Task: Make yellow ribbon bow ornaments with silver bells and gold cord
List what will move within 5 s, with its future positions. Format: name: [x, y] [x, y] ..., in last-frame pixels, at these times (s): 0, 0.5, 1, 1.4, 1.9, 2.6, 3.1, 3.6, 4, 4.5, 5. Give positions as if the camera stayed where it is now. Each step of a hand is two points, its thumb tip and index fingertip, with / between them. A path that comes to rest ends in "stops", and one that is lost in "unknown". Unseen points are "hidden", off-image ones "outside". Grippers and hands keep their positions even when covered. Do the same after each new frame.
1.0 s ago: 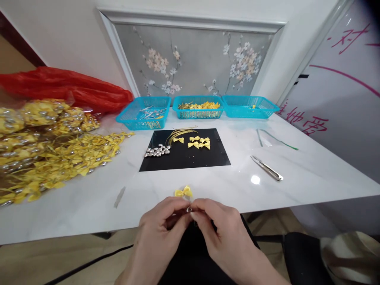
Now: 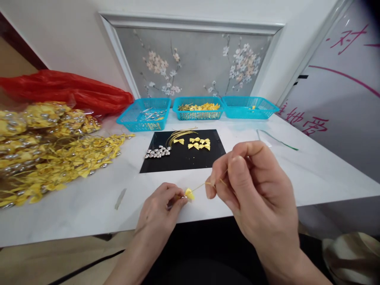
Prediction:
yellow ribbon bow: [188, 195] [185, 199] [189, 219] [190, 216] [188, 215] [190, 214] [191, 215] [193, 215] [191, 220] [192, 226] [192, 227]
silver bell: [183, 212] [183, 217] [184, 223] [188, 223] [186, 222] [188, 220] [189, 221] [189, 221] hidden hidden hidden
thin yellow thread: [205, 184] [237, 210] [259, 196] [209, 224] hidden hidden hidden hidden hidden hidden hidden
left hand: [186, 195]/[187, 200] [186, 201]/[183, 208] [185, 226]/[183, 224] [189, 221]/[189, 222] [185, 221]/[184, 223] [185, 220]/[185, 220] [185, 219]/[188, 221] [184, 218]/[189, 221] [183, 220]/[187, 218] [177, 230]/[190, 239] [183, 229]/[189, 238]
right hand: [230, 154]/[235, 171] [309, 156]/[314, 179] [329, 144]/[335, 152] [224, 217]/[217, 204] [209, 219]/[190, 219] [214, 217]/[199, 215] [214, 218]/[199, 216] [215, 219]/[199, 216] [215, 225]/[199, 233] [217, 223]/[198, 227] [216, 224]/[198, 227]

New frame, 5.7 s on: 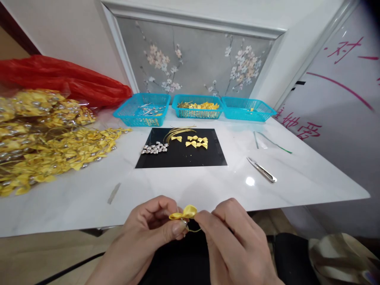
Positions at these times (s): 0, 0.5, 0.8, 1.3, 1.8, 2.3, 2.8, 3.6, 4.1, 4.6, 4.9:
yellow ribbon bow: [183, 214] [185, 220] [187, 226] [188, 229] [189, 230] [189, 231] [189, 231] [190, 227] [186, 214] [183, 238] [165, 233]
silver bell: [185, 229] [188, 226] [191, 232] [190, 236] [191, 238] [191, 241] [191, 240] hidden hidden [183, 246] [162, 242]
thin yellow thread: [195, 230] [195, 232] hidden hidden hidden hidden hidden hidden hidden [178, 229] [180, 200]
left hand: [191, 219]/[180, 221] [185, 225]/[183, 226] [184, 228]/[185, 235] [179, 227]/[184, 238] [184, 228]/[186, 240] [184, 230]/[187, 241] [186, 230]/[186, 245] [181, 227]/[191, 243] [179, 226]/[192, 229] [186, 245]/[179, 242] [164, 235]/[164, 229]
right hand: [211, 219]/[194, 217] [206, 219]/[193, 228] [202, 221]/[194, 236] [201, 224]/[191, 238] [201, 226]/[192, 240] [201, 229]/[189, 238] [202, 226]/[191, 238] unknown

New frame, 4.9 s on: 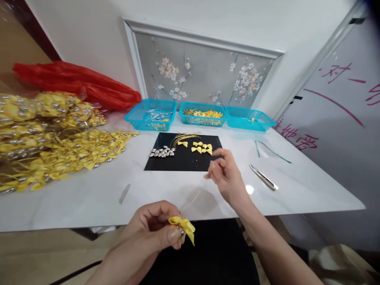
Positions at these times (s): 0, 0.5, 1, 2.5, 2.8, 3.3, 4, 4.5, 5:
yellow ribbon bow: [183, 226] [193, 215] [194, 222] [188, 231] [191, 220] [198, 193] stops
silver bell: [181, 233] [191, 222] [193, 228] hidden hidden [200, 196] stops
thin yellow thread: [194, 198] [204, 200] [216, 204] [203, 231] [203, 221] [205, 212] hidden hidden hidden
gold cord: hidden hidden hidden hidden hidden hidden [179, 128] [225, 156] [204, 215]
left hand: [184, 226]/[181, 222] [195, 227]/[189, 207] [195, 229]/[197, 219] [191, 222]/[193, 202] [190, 204]/[195, 197] [165, 146]/[165, 145] [178, 131]/[174, 126] [210, 172]/[214, 177] [214, 205]/[212, 207]
right hand: [212, 161]/[210, 159] [199, 209]/[201, 226] [235, 166]/[226, 163] [203, 216]/[186, 216] [203, 208]/[203, 217] [205, 186]/[201, 194] [228, 175]/[217, 176] [224, 161]/[213, 161] [217, 180]/[208, 175]

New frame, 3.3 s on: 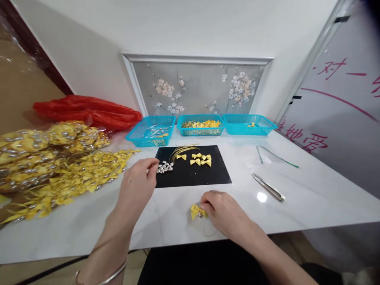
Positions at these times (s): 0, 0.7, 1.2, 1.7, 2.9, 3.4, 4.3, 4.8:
gold cord: hidden [178, 142] [221, 171] [199, 242] [200, 237] [199, 239] [200, 263] [200, 263]
left hand: [162, 165]/[162, 164] [178, 146]/[174, 141] [206, 191]/[211, 195] [208, 231]/[209, 230] [201, 241]/[200, 259] [203, 242]/[200, 266] [200, 253]/[192, 259] [198, 254]/[192, 253]
right hand: [206, 203]/[201, 213] [225, 192]/[216, 193] [219, 178]/[210, 177] [213, 199]/[204, 194] [212, 229]/[191, 218] [209, 232]/[188, 220] [204, 237]/[188, 245] [206, 236]/[189, 249]

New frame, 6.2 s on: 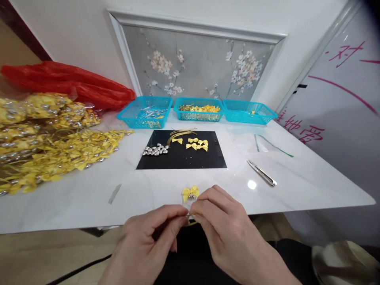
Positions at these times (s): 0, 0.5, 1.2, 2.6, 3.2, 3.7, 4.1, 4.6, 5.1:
yellow ribbon bow: [191, 192] [191, 192] [191, 192] [199, 196] [199, 201] [196, 199] [195, 206] [197, 207] [198, 205]
silver bell: [192, 197] [192, 197] [192, 197] hidden [200, 206] [197, 204] hidden hidden hidden
thin yellow thread: hidden hidden hidden [196, 212] [207, 216] [203, 212] [200, 225] [205, 218] hidden
gold cord: [193, 223] [193, 222] [193, 224] [203, 220] [201, 223] [216, 224] [199, 239] [200, 235] [202, 234]
left hand: [183, 219]/[190, 218] [181, 220]/[189, 220] [182, 219]/[193, 231] [188, 190]/[201, 200] [188, 201]/[202, 202] [188, 201]/[199, 202] [185, 209]/[199, 209] [183, 208]/[197, 208] [189, 212]/[201, 210]
right hand: [202, 211]/[188, 222] [204, 213]/[190, 221] [202, 211]/[189, 223] [213, 197]/[203, 203] [212, 201]/[201, 207] [230, 195]/[224, 205] [211, 211]/[200, 217] [213, 208]/[203, 217] [213, 205]/[205, 218]

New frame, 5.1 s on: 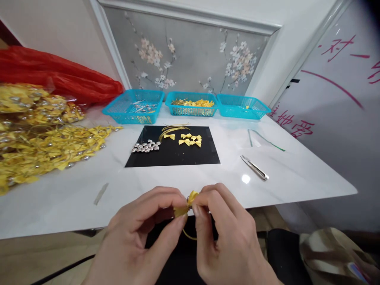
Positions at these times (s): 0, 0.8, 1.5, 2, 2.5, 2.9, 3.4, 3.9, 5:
gold cord: [189, 237] [187, 239] [186, 231] [184, 227] [185, 224] [185, 226] [183, 228] [181, 230] [183, 225]
left hand: [177, 212]/[189, 211] [174, 213]/[189, 210] [176, 207]/[189, 215] [176, 204]/[186, 210] [173, 205]/[187, 213] [172, 206]/[186, 215] [175, 203]/[183, 216] [174, 205]/[182, 215] [172, 208]/[175, 206]
right hand: [203, 204]/[193, 219] [201, 210]/[192, 224] [202, 208]/[191, 219] [200, 209]/[186, 208] [202, 203]/[189, 211] [201, 208]/[191, 220] [198, 207]/[184, 214] [196, 208]/[184, 217] [195, 205]/[184, 216]

